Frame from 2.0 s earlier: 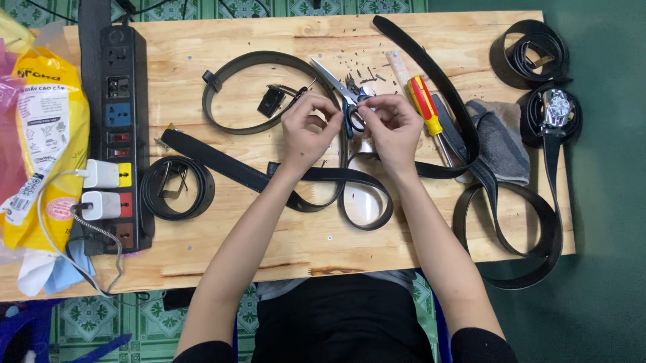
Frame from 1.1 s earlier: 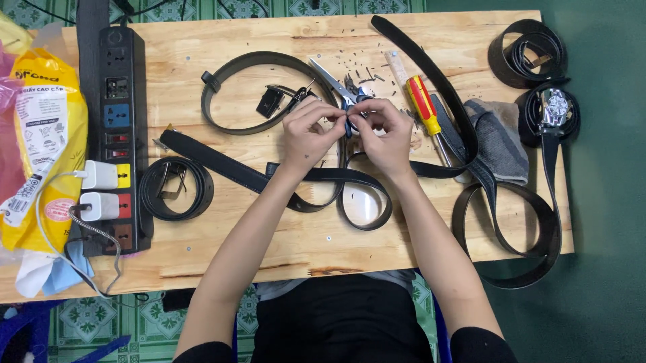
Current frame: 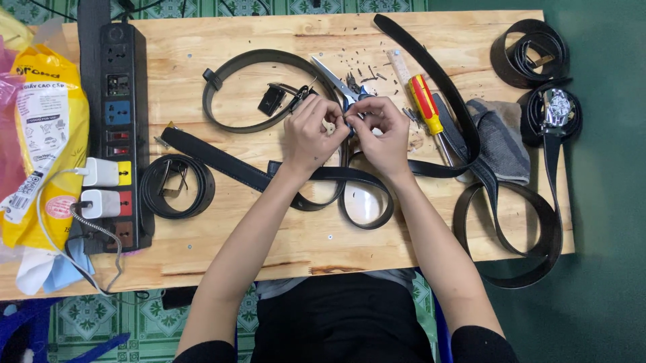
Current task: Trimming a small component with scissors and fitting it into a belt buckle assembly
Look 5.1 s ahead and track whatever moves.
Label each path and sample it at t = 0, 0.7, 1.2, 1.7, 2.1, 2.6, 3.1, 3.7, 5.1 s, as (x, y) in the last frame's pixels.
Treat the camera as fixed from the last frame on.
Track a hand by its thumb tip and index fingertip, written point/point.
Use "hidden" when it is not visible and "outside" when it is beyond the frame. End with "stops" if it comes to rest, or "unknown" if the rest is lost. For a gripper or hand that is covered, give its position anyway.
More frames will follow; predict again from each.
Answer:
tiny dark component: (344, 116) (354, 105) (350, 110) (347, 115) (344, 117) (347, 121) (351, 117) (358, 109) (351, 109)
left hand: (339, 115)/(336, 121) (343, 111)/(342, 93) (345, 114)/(331, 80) (342, 120)/(333, 86) (341, 120)/(333, 91) (343, 121)/(331, 91) (346, 118)/(332, 84) (329, 105)/(314, 76) (346, 110)/(344, 98)
right hand: (348, 115)/(355, 104) (358, 108)/(375, 94) (350, 114)/(365, 100) (350, 115)/(360, 103) (350, 118)/(362, 98) (352, 121)/(363, 92) (357, 118)/(365, 94) (362, 107)/(378, 90) (354, 114)/(373, 95)

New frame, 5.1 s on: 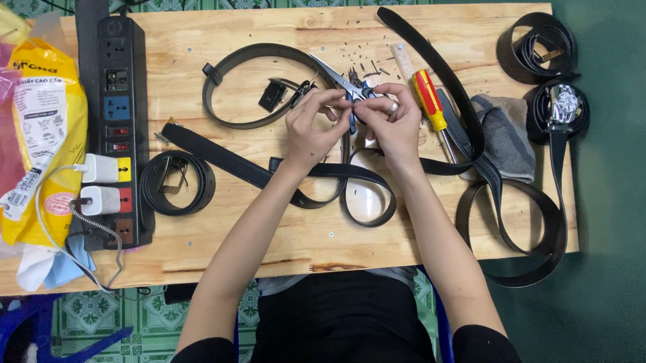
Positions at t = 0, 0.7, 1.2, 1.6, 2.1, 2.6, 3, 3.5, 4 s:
tiny dark component: (352, 105) (350, 113) (349, 114) (353, 119) (359, 108) (353, 109) (351, 114) (363, 102) (354, 107)
left hand: (347, 106)/(345, 94) (347, 114)/(343, 89) (344, 115)/(344, 96) (349, 121)/(341, 92) (356, 113)/(354, 103) (349, 107)/(351, 109) (330, 94)/(336, 99) (333, 100)/(333, 85) (351, 108)/(353, 107)
right hand: (356, 109)/(375, 91) (354, 117)/(368, 92) (354, 116)/(367, 88) (356, 120)/(367, 85) (364, 113)/(381, 79) (357, 113)/(374, 83) (356, 117)/(370, 85) (368, 105)/(390, 78) (359, 113)/(378, 82)

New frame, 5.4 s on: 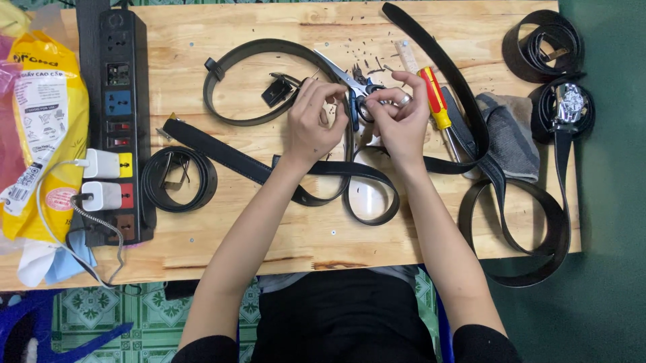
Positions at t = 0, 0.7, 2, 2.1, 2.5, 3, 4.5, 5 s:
tiny dark component: (364, 101) (361, 104) (363, 101) (364, 100) (362, 103) (359, 106) (356, 107) (352, 110)
left hand: (343, 102)/(347, 94) (356, 103)/(359, 105) (348, 96)/(350, 101) (350, 100)/(350, 103) (356, 104)/(357, 106) (354, 105)/(353, 112) (354, 107)/(355, 110) (346, 107)/(347, 114)
right hand: (369, 104)/(394, 74) (364, 109)/(385, 78) (368, 104)/(387, 79) (368, 104)/(387, 79) (365, 106)/(384, 81) (362, 108)/(381, 81) (360, 111)/(380, 81) (357, 112)/(375, 82)

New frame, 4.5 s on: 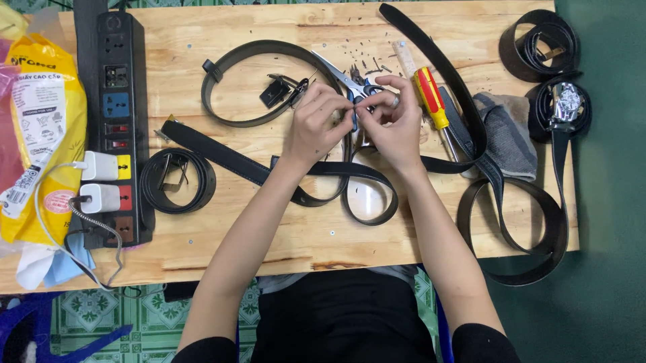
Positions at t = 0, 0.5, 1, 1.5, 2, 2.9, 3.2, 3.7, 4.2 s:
left hand: (352, 107)/(353, 110) (344, 107)/(346, 114) (333, 103)/(333, 103) (356, 102)/(355, 100) (353, 105)/(356, 105) (346, 110)/(344, 115) (339, 106)/(335, 109) (349, 107)/(349, 110) (352, 107)/(351, 107)

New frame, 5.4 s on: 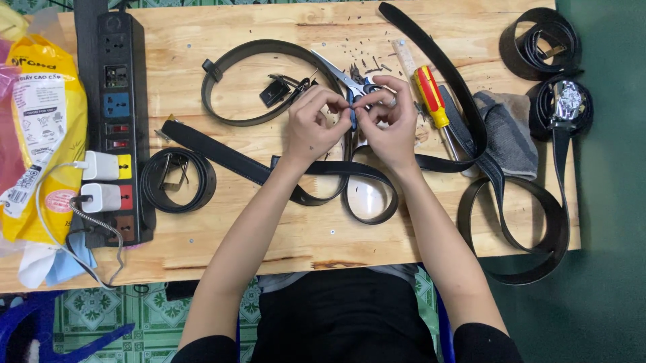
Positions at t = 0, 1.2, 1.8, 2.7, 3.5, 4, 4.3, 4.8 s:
left hand: (348, 108)/(346, 108) (338, 104)/(338, 105) (353, 104)/(354, 95) (360, 117)/(361, 110) (361, 115)/(362, 105) (355, 109)/(357, 105) (353, 106)/(353, 103) (348, 101)/(346, 100)
right hand: (358, 110)/(375, 79) (359, 113)/(374, 81) (356, 107)/(361, 107) (364, 111)/(367, 114) (360, 119)/(365, 120) (359, 118)/(364, 121) (359, 118)/(362, 119) (353, 110)/(356, 105)

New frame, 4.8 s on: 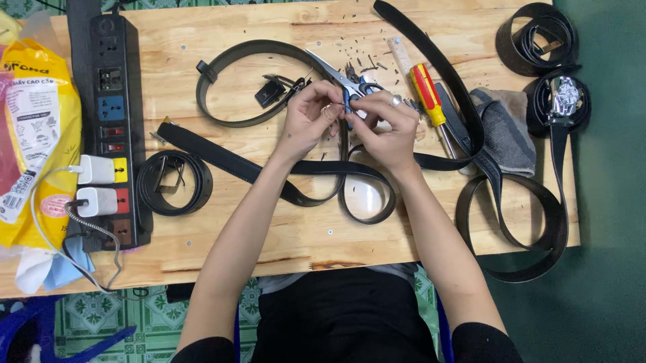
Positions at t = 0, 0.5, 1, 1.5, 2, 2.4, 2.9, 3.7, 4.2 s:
tiny dark component: (345, 109) (346, 104) (347, 110) (351, 111) (355, 115) stops
left hand: (343, 102)/(341, 100) (343, 105)/(340, 98) (346, 110)/(338, 87) (349, 110)/(346, 78) (353, 110)/(357, 92) (355, 111)/(354, 82) (354, 113)/(345, 76) (354, 113)/(358, 91) (354, 113)/(353, 90)
right hand: (348, 110)/(350, 105) (353, 102)/(352, 99) (348, 110)/(351, 109) (353, 113)/(353, 108) (357, 119)/(358, 114) stops

